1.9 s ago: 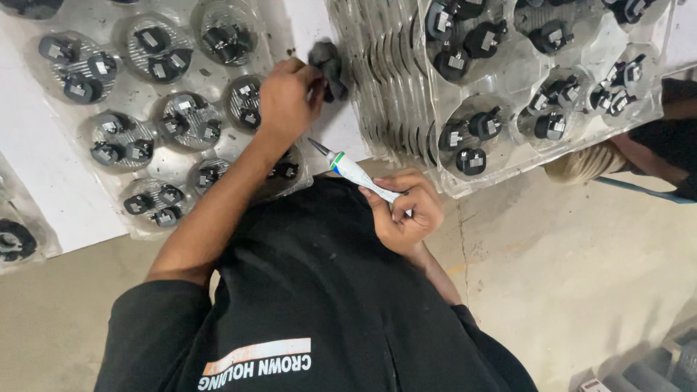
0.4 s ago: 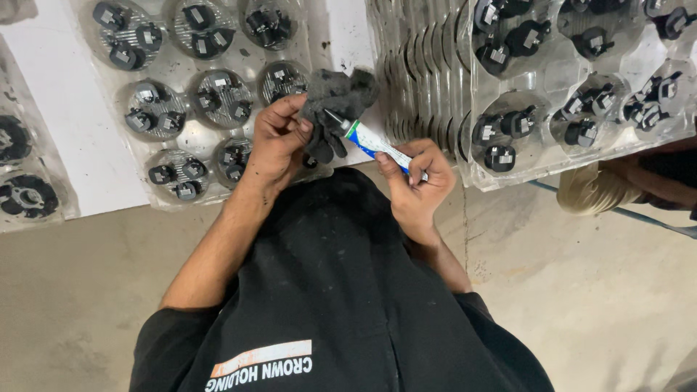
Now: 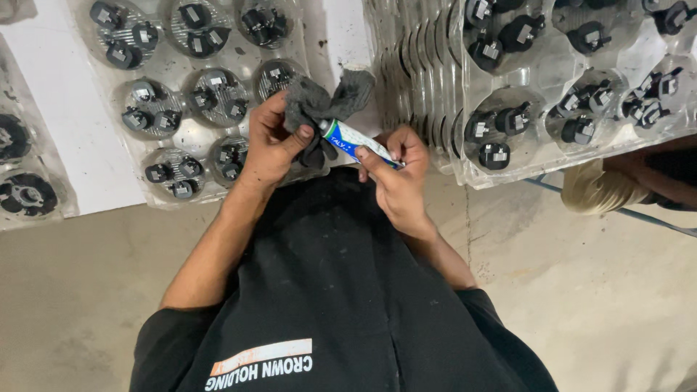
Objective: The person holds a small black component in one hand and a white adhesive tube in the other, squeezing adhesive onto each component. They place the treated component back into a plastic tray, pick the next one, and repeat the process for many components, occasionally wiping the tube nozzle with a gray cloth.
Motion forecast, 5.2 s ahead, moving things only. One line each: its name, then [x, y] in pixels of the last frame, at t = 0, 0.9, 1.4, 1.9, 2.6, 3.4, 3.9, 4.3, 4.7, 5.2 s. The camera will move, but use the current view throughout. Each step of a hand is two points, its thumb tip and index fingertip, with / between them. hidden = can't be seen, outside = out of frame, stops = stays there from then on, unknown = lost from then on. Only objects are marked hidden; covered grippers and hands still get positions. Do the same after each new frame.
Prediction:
white adhesive tube: [357, 145] [342, 158] [330, 171] [316, 186] [312, 191] [299, 204] [305, 196] [305, 184] [297, 177] [303, 174]
gray cloth: [323, 109] [335, 127] [296, 132] [280, 139] [270, 173] [261, 167] [270, 157] [269, 145] [262, 129] [274, 130]
left hand: [315, 126]/[313, 102] [336, 138]/[315, 127] [297, 151]/[276, 139] [266, 156]/[263, 138] [266, 200]/[249, 175] [253, 181]/[246, 167] [263, 169]/[256, 164] [262, 158]/[259, 149] [254, 141]/[250, 135] [268, 139]/[264, 130]
right hand: [362, 150]/[392, 154] [336, 166]/[340, 163] [356, 193]/[360, 169] [357, 208]/[366, 207] [343, 199]/[346, 181] [319, 226]/[313, 228] [317, 222]/[312, 219] [318, 209]/[314, 214] [316, 192]/[316, 196] [310, 205]/[309, 201]

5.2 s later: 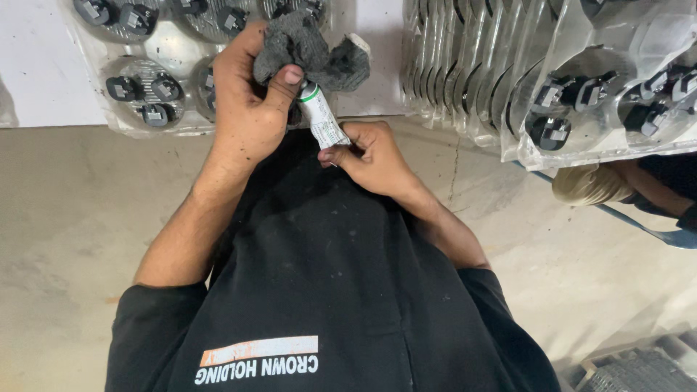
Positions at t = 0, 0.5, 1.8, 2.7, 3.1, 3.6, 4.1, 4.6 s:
white adhesive tube: [321, 117] [325, 121] [329, 112] [350, 132] [378, 133] [369, 107] [367, 92] [369, 97]
gray cloth: [308, 54] [313, 59] [319, 47] [355, 55] [382, 55] [378, 19] outside outside
left hand: [300, 64]/[296, 52] [304, 65]/[299, 59] [306, 49]/[305, 37] [321, 13]/[340, 30] [341, 7]/[367, 20] outside outside outside
right hand: [324, 152]/[323, 148] [332, 149]/[326, 156] [336, 141]/[330, 147] [360, 201]/[354, 199] [386, 242]/[384, 217] [375, 208]/[383, 181] [370, 143]/[406, 131] [368, 147]/[401, 115]

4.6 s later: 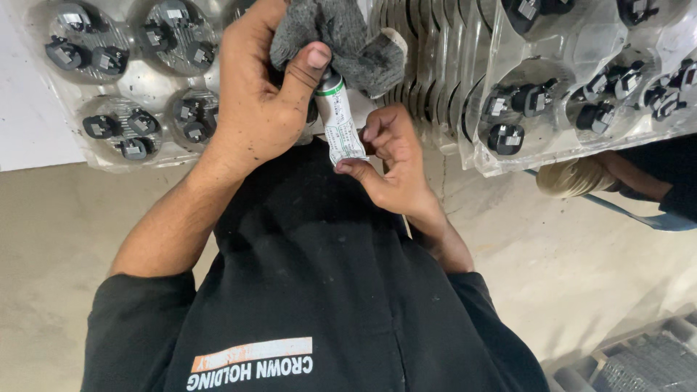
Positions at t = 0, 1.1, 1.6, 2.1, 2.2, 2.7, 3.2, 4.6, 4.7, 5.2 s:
white adhesive tube: [339, 120] [345, 153] [352, 111] [358, 110] [367, 110] [349, 120] [369, 112] [223, 121] [206, 119] [81, 174]
gray cloth: [338, 44] [347, 79] [320, 59] [317, 61] [318, 65] [329, 81] [327, 67] outside stops
left hand: [326, 44]/[321, 26] [332, 60]/[342, 57] [310, 67]/[303, 62] [315, 70]/[307, 67] [320, 77]/[306, 71] [314, 103]/[308, 83] [325, 66]/[324, 66] outside outside outside
right hand: [343, 164]/[369, 134] [339, 208]/[338, 191] [360, 142]/[377, 107] [366, 121]/[386, 111] [368, 120]/[389, 102] [368, 110]/[355, 106] [379, 126]/[387, 107] [232, 150]/[246, 120] [214, 148]/[233, 119] [86, 214]/[131, 176]

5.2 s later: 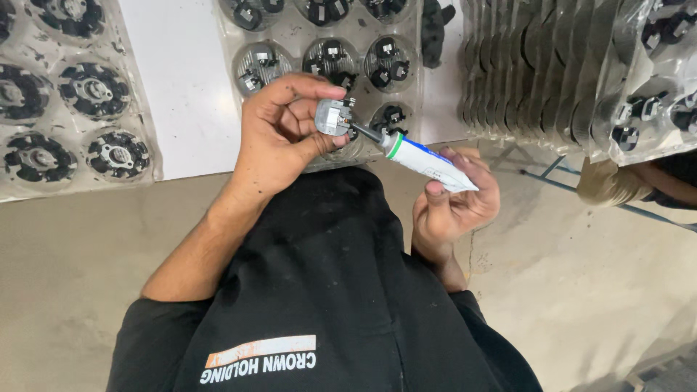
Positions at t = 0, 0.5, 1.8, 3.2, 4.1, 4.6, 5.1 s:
white adhesive tube: [423, 161] [405, 176] [384, 175] [381, 154] [456, 139] [512, 121] [530, 112]
small black component: [333, 117] [326, 127] [311, 118] [314, 118] hidden hidden hidden
left hand: [340, 136]/[334, 93] [333, 141]/[327, 99] [319, 138]/[310, 92] [311, 135]/[323, 98] unknown
right hand: [430, 186]/[461, 161] [410, 192]/[439, 182] [383, 183]/[412, 189] [383, 166]/[411, 173] [462, 153]/[488, 156] [520, 134]/[542, 134] [532, 124]/[562, 123]

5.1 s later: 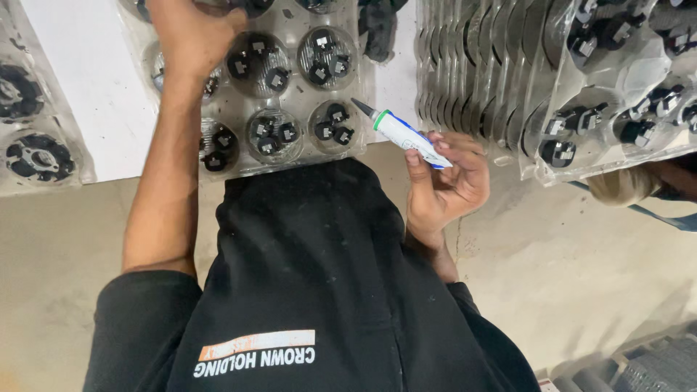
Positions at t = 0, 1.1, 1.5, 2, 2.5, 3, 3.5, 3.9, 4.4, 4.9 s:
white adhesive tube: [407, 137] [396, 187] [395, 185] [396, 184] [412, 182] [398, 178] [399, 171] [440, 168] [444, 167] [449, 146]
small black component: [218, 5] [311, 124] [316, 129] [314, 122] [330, 133] [330, 136] [324, 131] [221, 8] hidden hidden
left hand: [241, 11]/outside [316, 140]/[305, 95] [317, 144]/[311, 100] [318, 141]/[311, 95] [331, 153]/[332, 107] [322, 151]/[332, 116] [311, 142]/[333, 115] [233, 15]/[205, 17] unknown
right hand: [411, 150]/[439, 150] [396, 217]/[437, 218] [395, 210]/[438, 213] [393, 208]/[433, 216] [417, 212]/[458, 213] [398, 203]/[435, 209] [403, 192]/[440, 200] [446, 194]/[484, 198] [447, 184]/[481, 194] [462, 166]/[491, 165]

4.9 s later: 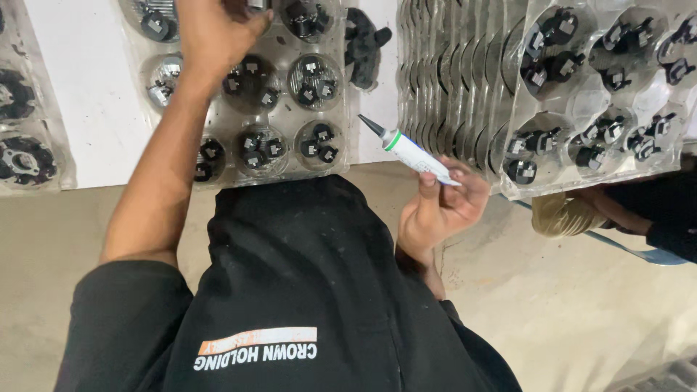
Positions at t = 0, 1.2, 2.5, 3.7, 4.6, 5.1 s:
white adhesive tube: [415, 156] [356, 177] [368, 173] [387, 161] [334, 196] [288, 211]
small black component: [255, 4] [287, 128] [299, 135] [252, 51] hidden hidden
left hand: [267, 17]/[251, 4] [289, 144]/[283, 98] [300, 149]/[304, 114] [263, 71]/[245, 39] unknown
right hand: [426, 174]/[453, 174] [365, 184]/[395, 209] [374, 186]/[410, 203] [389, 178]/[425, 189] [334, 213]/[363, 230] [287, 229]/[309, 245]

